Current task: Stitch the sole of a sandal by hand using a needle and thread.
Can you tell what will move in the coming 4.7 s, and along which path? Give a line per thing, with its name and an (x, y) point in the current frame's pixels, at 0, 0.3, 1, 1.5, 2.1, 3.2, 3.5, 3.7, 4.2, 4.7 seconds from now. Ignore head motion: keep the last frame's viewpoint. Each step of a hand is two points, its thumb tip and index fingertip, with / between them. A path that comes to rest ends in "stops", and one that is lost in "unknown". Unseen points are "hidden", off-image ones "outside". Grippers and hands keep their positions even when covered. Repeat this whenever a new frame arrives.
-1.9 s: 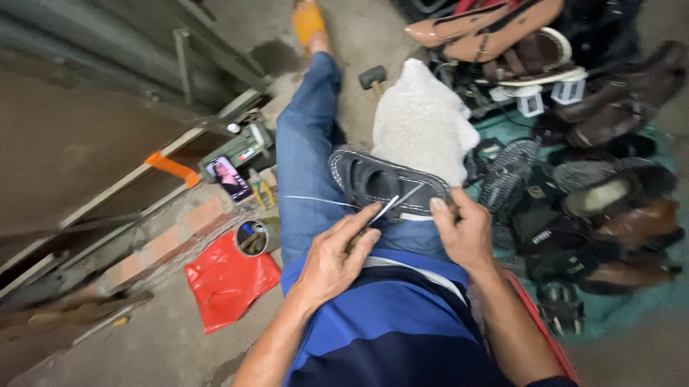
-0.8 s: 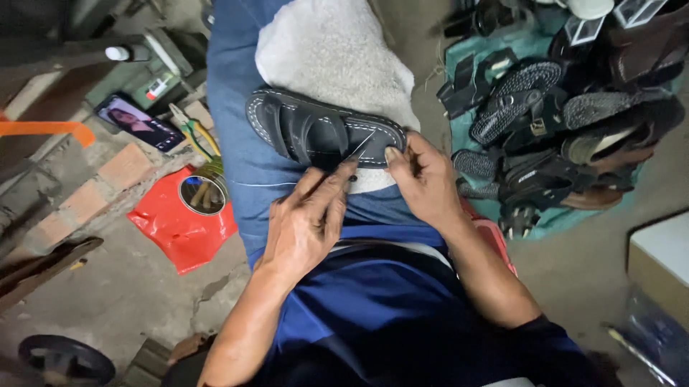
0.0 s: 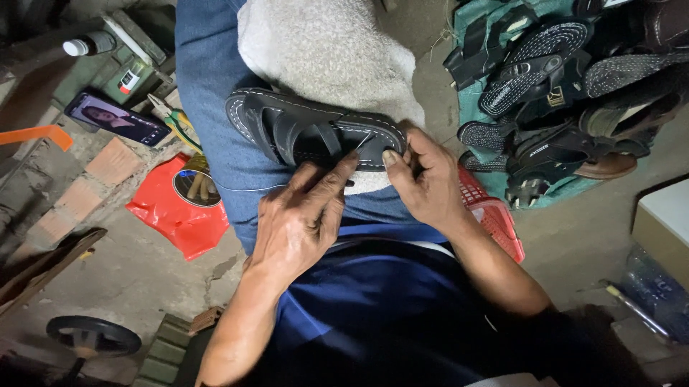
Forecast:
black sandal with white stitching: (314, 131) (315, 131) (306, 141) (305, 153) (299, 168) (292, 157) (292, 157) (289, 154) (316, 138) (324, 128)
stitching awl needle: (356, 149) (358, 152) (319, 175) (313, 179) (300, 195) (256, 198) (250, 195) (267, 200) (323, 216) (331, 175)
white thread: (250, 189) (250, 189) hidden hidden (442, 166) (284, 166) (281, 182) (323, 159) (332, 161) (346, 146)
left hand: (334, 183)/(360, 163) (335, 185)/(362, 165) (292, 209)/(323, 188) (297, 204)/(321, 191) (278, 210)/(299, 198) (279, 200)/(251, 213) (266, 194)/(267, 211) (285, 189)/(275, 169) (327, 215)/(321, 222) (326, 171)/(327, 169)
right hand: (389, 152)/(390, 158) (390, 155)/(393, 165) (331, 183)/(365, 191) (322, 202)/(346, 185) (342, 180)/(332, 176) (348, 209)/(322, 211) (384, 266)/(370, 253) (297, 229)/(302, 170) (341, 185)/(349, 148) (351, 181)/(376, 175)

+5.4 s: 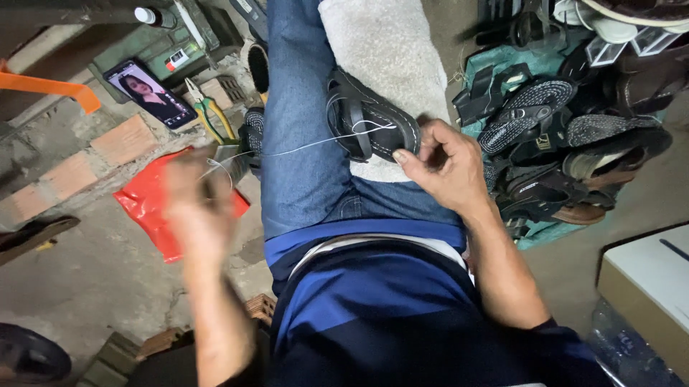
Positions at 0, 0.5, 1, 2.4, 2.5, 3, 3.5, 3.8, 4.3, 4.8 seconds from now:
black sandal with white stitching: (372, 118) (370, 116) (362, 115) (390, 107) (391, 106) (386, 105) (385, 106) (382, 108) (368, 113) (358, 115)
stitching awl needle: (210, 177) (379, 163) (378, 166) (395, 114) (406, 119) (418, 107) (421, 105) (413, 117) (393, 125) (374, 133)
white thread: (312, 144) (412, 150) (422, 114) (408, 118) (294, 140) (294, 140) (294, 140) (294, 140) hidden hidden
left hand: (218, 170)/(215, 153) (371, 168)/(385, 153) (368, 166)/(383, 144) (372, 143)/(386, 115) (379, 150)/(395, 124) (391, 136)/(413, 120) (390, 136)/(415, 122) (372, 159)/(402, 118) (367, 160)/(393, 128) (338, 156)/(366, 138)
right hand: (398, 154)/(422, 155) (399, 160)/(430, 165) (451, 115)/(459, 90) (434, 137)/(446, 151) (440, 131)/(446, 145) (441, 128)/(440, 141) (436, 129)/(438, 138) (424, 144)/(431, 140) (395, 157)/(421, 158) (419, 128)/(422, 100)

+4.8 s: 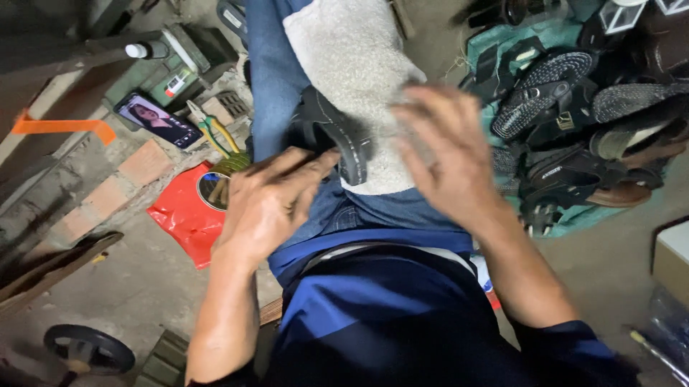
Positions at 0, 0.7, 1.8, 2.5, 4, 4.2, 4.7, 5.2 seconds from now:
black sandal with white stitching: (332, 131) (324, 137) (313, 150) (341, 132) (338, 135) (340, 132) (348, 127) (360, 122)
stitching awl needle: (344, 149) hidden (288, 188) (353, 161) hidden hidden hidden (399, 163)
white thread: hidden (381, 146) (402, 200) (372, 146) (413, 134) (282, 159) (446, 149) (282, 158)
left hand: (312, 176)/(337, 155) (327, 167)/(335, 168) (295, 194)/(287, 195) (352, 163)/(347, 164) (351, 175)/(362, 169) (354, 178)/(364, 175) (370, 164)/(379, 172) (383, 157)/(386, 165)
right hand: (392, 140)/(393, 110) (369, 156)/(359, 144) (412, 238)/(394, 236) (367, 182)/(361, 138) (441, 132)/(442, 140) (447, 120)/(461, 97) (482, 146)/(477, 175) (399, 169)/(429, 156)

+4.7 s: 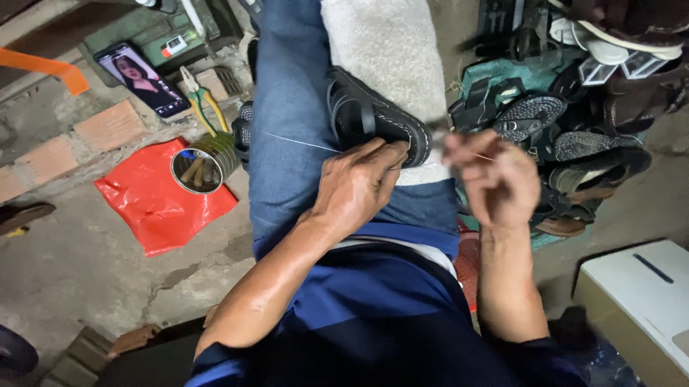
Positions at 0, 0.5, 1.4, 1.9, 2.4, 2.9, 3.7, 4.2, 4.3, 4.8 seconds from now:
black sandal with white stitching: (377, 118) (383, 117) (390, 111) (388, 111) (381, 121) (336, 132) (349, 128) (349, 128) (347, 131) (335, 134)
stitching awl needle: hidden (424, 159) (423, 125) (422, 128) (386, 142) (346, 159) (381, 152) (354, 161) (349, 164) (267, 177)
white thread: (463, 154) (294, 141) (297, 133) (297, 133) (297, 133) (478, 129) (381, 147) (362, 152) (355, 157) (302, 162)
left hand: (397, 156)/(404, 165) (410, 152)/(410, 160) (392, 165)/(416, 130) (392, 166)/(416, 132) (400, 168)/(412, 143) (320, 168)/(340, 160) (357, 162)/(361, 165) (365, 172)/(341, 172) (365, 172)/(331, 176) (280, 180)/(251, 197)
right hand: (503, 154)/(490, 181) (413, 167)/(441, 160) (438, 146)/(444, 156) (432, 149)/(441, 159) (415, 163)/(430, 172) (461, 131)/(471, 128) (410, 158)/(396, 147) (409, 171)/(378, 149) (405, 170)/(370, 150) (391, 169)/(360, 155)

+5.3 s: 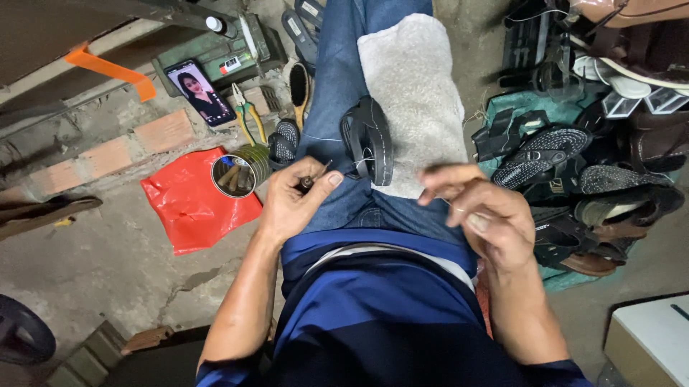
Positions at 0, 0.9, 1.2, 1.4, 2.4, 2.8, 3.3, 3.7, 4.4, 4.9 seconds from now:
black sandal with white stitching: (368, 141) (398, 134) (395, 134) (396, 132) (392, 138) (392, 135) (390, 132) (407, 136) (416, 129) (461, 168)
stitching awl needle: (320, 172) (385, 156) (402, 187) (406, 158) (263, 166) (307, 168) (365, 171) (411, 174) (432, 171) (311, 161)
white thread: (364, 158) (410, 149) (410, 152) (415, 151) (347, 156) (407, 154) (458, 159) (331, 157) (333, 151) (398, 214)
left hand: (337, 175)/(325, 187) (391, 161)/(394, 135) (408, 189)/(411, 184) (404, 157)/(389, 164) (270, 168)/(269, 156) (390, 174)/(396, 176) (404, 166)/(406, 166) (421, 165)/(421, 168) (431, 163)/(431, 164) (312, 190)/(307, 171)
right hand: (470, 223)/(451, 228) (407, 178)/(418, 132) (412, 179)/(420, 136) (405, 179)/(417, 132) (402, 180)/(409, 134) (417, 181)/(446, 124) (517, 165)/(502, 181) (423, 188)/(455, 161) (449, 169)/(461, 173) (532, 207)/(520, 209)

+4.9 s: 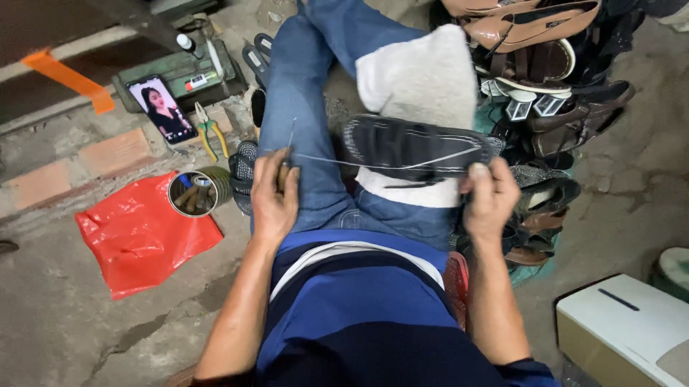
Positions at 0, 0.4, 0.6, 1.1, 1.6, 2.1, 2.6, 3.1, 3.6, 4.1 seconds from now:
black sandal with white stitching: (418, 148) (474, 204) (433, 175) (444, 163) (442, 177) (431, 163) (434, 155) (400, 129) (389, 130) (398, 129)
stitching awl needle: (291, 140) (296, 145) (295, 141) (296, 138) (486, 196) (480, 152) (462, 140) (413, 104) (384, 109) (412, 109)
white thread: (377, 166) (488, 197) (488, 197) (488, 197) (488, 197) (488, 197) (488, 197) (488, 197) (472, 99) (426, 109)
left hand: (291, 169)/(287, 148) (303, 166)/(296, 147) (301, 167)/(295, 151) (303, 168)/(292, 142) (458, 220)/(475, 203) (456, 175)/(472, 164) (436, 166)/(454, 156) (388, 118)/(411, 116) (365, 114)/(383, 114) (391, 110)/(391, 121)
right hand: (477, 164)/(468, 172) (564, 204)/(548, 225) (519, 177)/(500, 186) (517, 170)/(487, 185) (489, 178)/(468, 190) (478, 162)/(458, 176) (447, 162)/(467, 175) (401, 134)/(419, 135) (477, 106)/(469, 113) (425, 121)/(422, 117)

